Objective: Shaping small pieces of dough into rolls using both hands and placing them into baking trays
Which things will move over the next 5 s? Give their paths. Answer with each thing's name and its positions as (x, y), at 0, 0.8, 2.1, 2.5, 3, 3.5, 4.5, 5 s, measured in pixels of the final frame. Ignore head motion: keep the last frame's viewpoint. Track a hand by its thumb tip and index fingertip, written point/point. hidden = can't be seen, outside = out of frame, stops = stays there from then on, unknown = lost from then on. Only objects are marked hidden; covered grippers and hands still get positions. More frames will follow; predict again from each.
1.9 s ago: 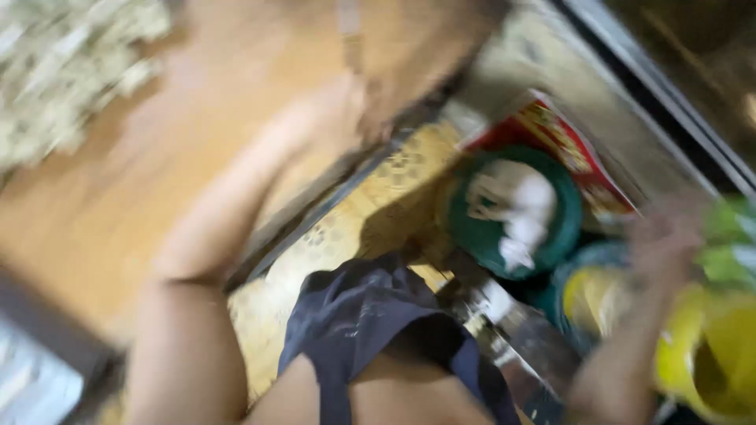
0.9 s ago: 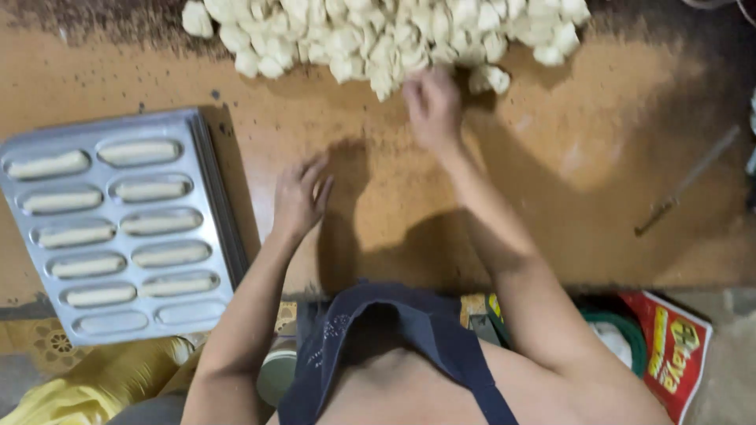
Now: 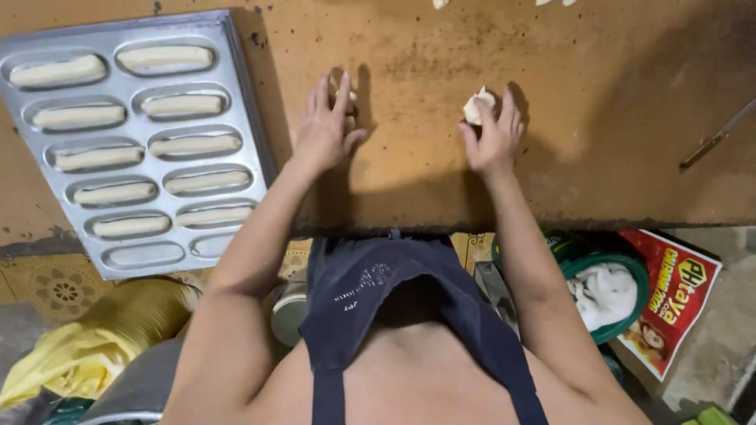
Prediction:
small dough piece: (344, 94) (363, 114) (362, 108) (347, 108) (364, 93) (358, 87) (359, 93) (366, 103)
small dough piece: (478, 107) (472, 125) (470, 124) (470, 117) (479, 89) (463, 99) (461, 111) (463, 118)
left hand: (366, 132)/(345, 72) (385, 134)/(363, 83) (341, 131)/(362, 97) (368, 111)/(354, 109) (405, 90)/(402, 53) (408, 66)/(406, 18) (403, 102)/(399, 59) (393, 115)/(392, 82)
right hand: (462, 125)/(475, 103) (460, 133)/(478, 107) (463, 132)/(474, 109) (455, 120)/(459, 119) (441, 74)/(454, 57) (446, 52)/(464, 42) (422, 96)/(442, 69) (434, 132)/(443, 105)

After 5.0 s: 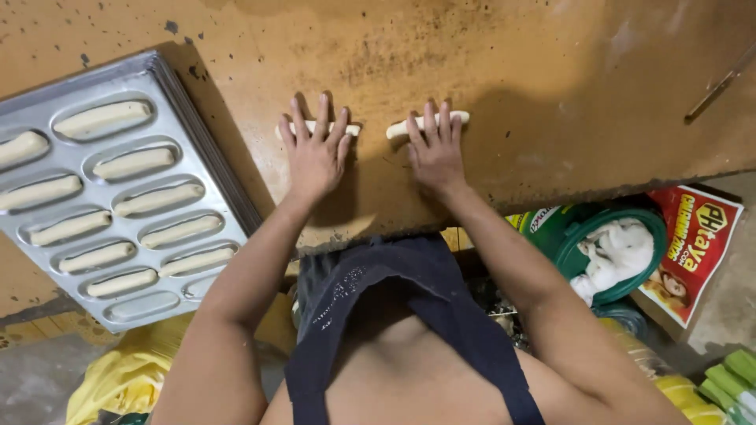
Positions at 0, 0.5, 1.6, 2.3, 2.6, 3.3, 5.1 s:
metal baking tray with oval molds: (112, 203) (112, 203) (112, 203) (112, 203) (134, 216) outside hidden
small dough piece: (318, 130) (307, 101) (116, 339) (123, 336) (123, 336) (123, 336) hidden
small dough piece: (428, 123) hidden (167, 341) (188, 328) (188, 328) (188, 328) hidden
left hand: (353, 132)/(345, 96) (354, 93)/(316, 57) (102, 325)/(97, 320) (97, 312)/(101, 309) (124, 319)/(117, 312) outside (305, 130)/(293, 102)

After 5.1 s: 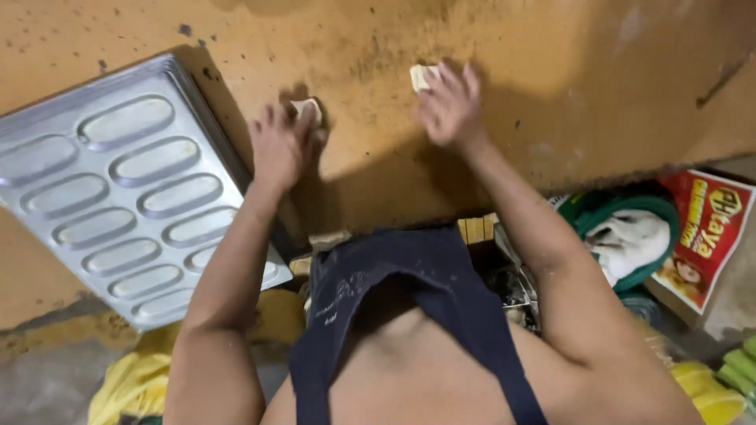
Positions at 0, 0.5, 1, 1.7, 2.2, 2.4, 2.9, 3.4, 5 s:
small dough piece: (304, 112) (304, 116) (297, 110) (298, 115) (294, 88) (277, 133) (11, 178) outside (38, 158)
small dough piece: (425, 78) (413, 76) (419, 73) (417, 101) (405, 101) (400, 100) (121, 131) (116, 119) (129, 126)
left hand: (320, 134)/(308, 106) (349, 111)/(312, 67) (350, 70)/(312, 25) (351, 112)/(331, 66) (346, 68)/(301, 26) (297, 136)/(293, 116) (40, 179)/(22, 170) (16, 189)/outside (332, 84)/(307, 45)
right hand: (423, 106)/(421, 92) (383, 83)/(398, 35) (389, 32)/outside (395, 101)/(406, 57) unknown

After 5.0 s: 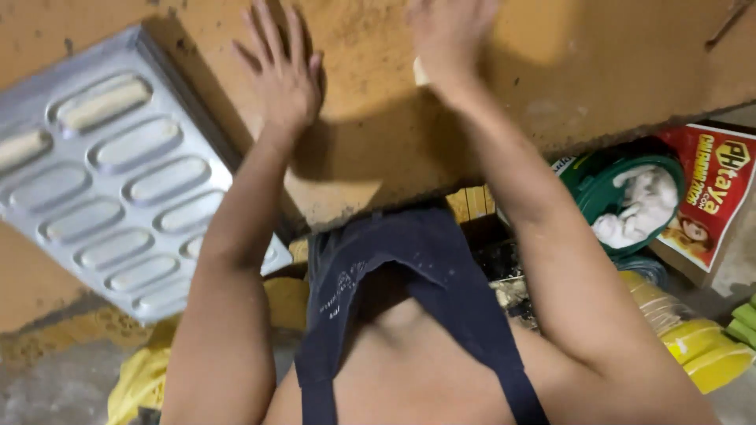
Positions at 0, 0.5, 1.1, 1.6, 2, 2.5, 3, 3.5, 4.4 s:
small dough piece: (289, 94) (294, 94) (300, 116) (274, 78) (273, 65) (290, 79) (297, 86) (247, 126) (20, 198)
small dough piece: hidden (440, 41) (426, 82) (410, 37) (411, 6) (413, 33) (412, 42) (376, 62) (91, 164)
left hand: (311, 44)/(280, 2) (304, 103)/(299, 81) (316, 122)/(306, 89) (326, 57)/(287, 10) (334, 27)/outside (332, 66)/(288, 10) (335, 67)/(310, 21) (273, 123)/(268, 114) (39, 194)/(1, 174)

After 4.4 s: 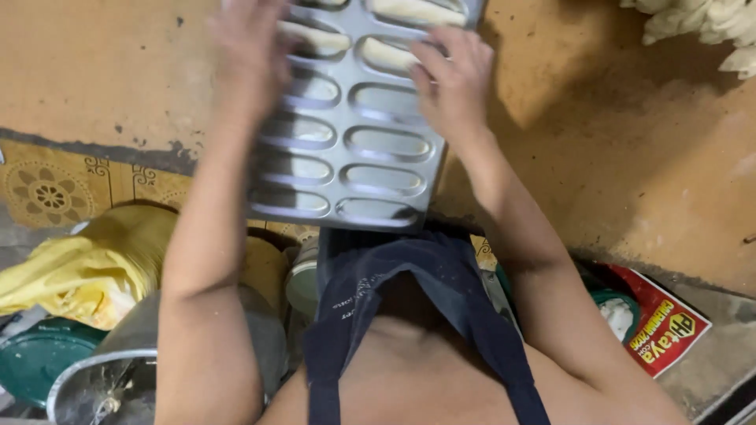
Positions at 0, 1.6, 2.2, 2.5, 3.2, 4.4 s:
small dough piece: (402, 58) (416, 69) stops
small dough piece: hidden (547, 105) (547, 94) (557, 92) (553, 104) (557, 82)
small dough piece: hidden hidden (665, 142) (638, 139) (656, 137) hidden
left hand: (294, 42)/(300, 5) (576, 91)/(590, 49) (556, 100)/(578, 69) (593, 103)/(585, 48) (576, 124)/(587, 81) (593, 73)/(578, 9)

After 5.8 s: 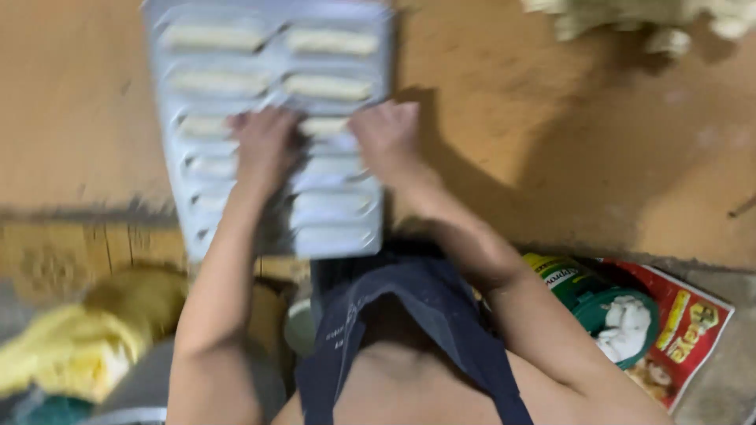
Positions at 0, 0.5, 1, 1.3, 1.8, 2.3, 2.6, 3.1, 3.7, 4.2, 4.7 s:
small dough piece: (222, 125) (241, 127) stops
small dough piece: hidden hidden hidden (469, 111) (471, 101) (471, 105) (456, 124) (466, 127) (481, 121) (475, 96) (274, 168)
small dough piece: hidden hidden (636, 72) (569, 143) (565, 136) (564, 119) (557, 150) (561, 154) (560, 149) (565, 107) (358, 164)
left hand: (292, 143)/(299, 119) (473, 54)/(482, 31) unknown
right hand: (351, 127)/(351, 123) outside (640, 74)/(649, 52) (573, 131)/(590, 105) (542, 141)/(561, 113) (558, 83)/(591, 59) (547, 141)/(559, 117) (535, 146)/(547, 119) (537, 148)/(556, 123) (550, 91)/(579, 66) (362, 177)/(364, 161)

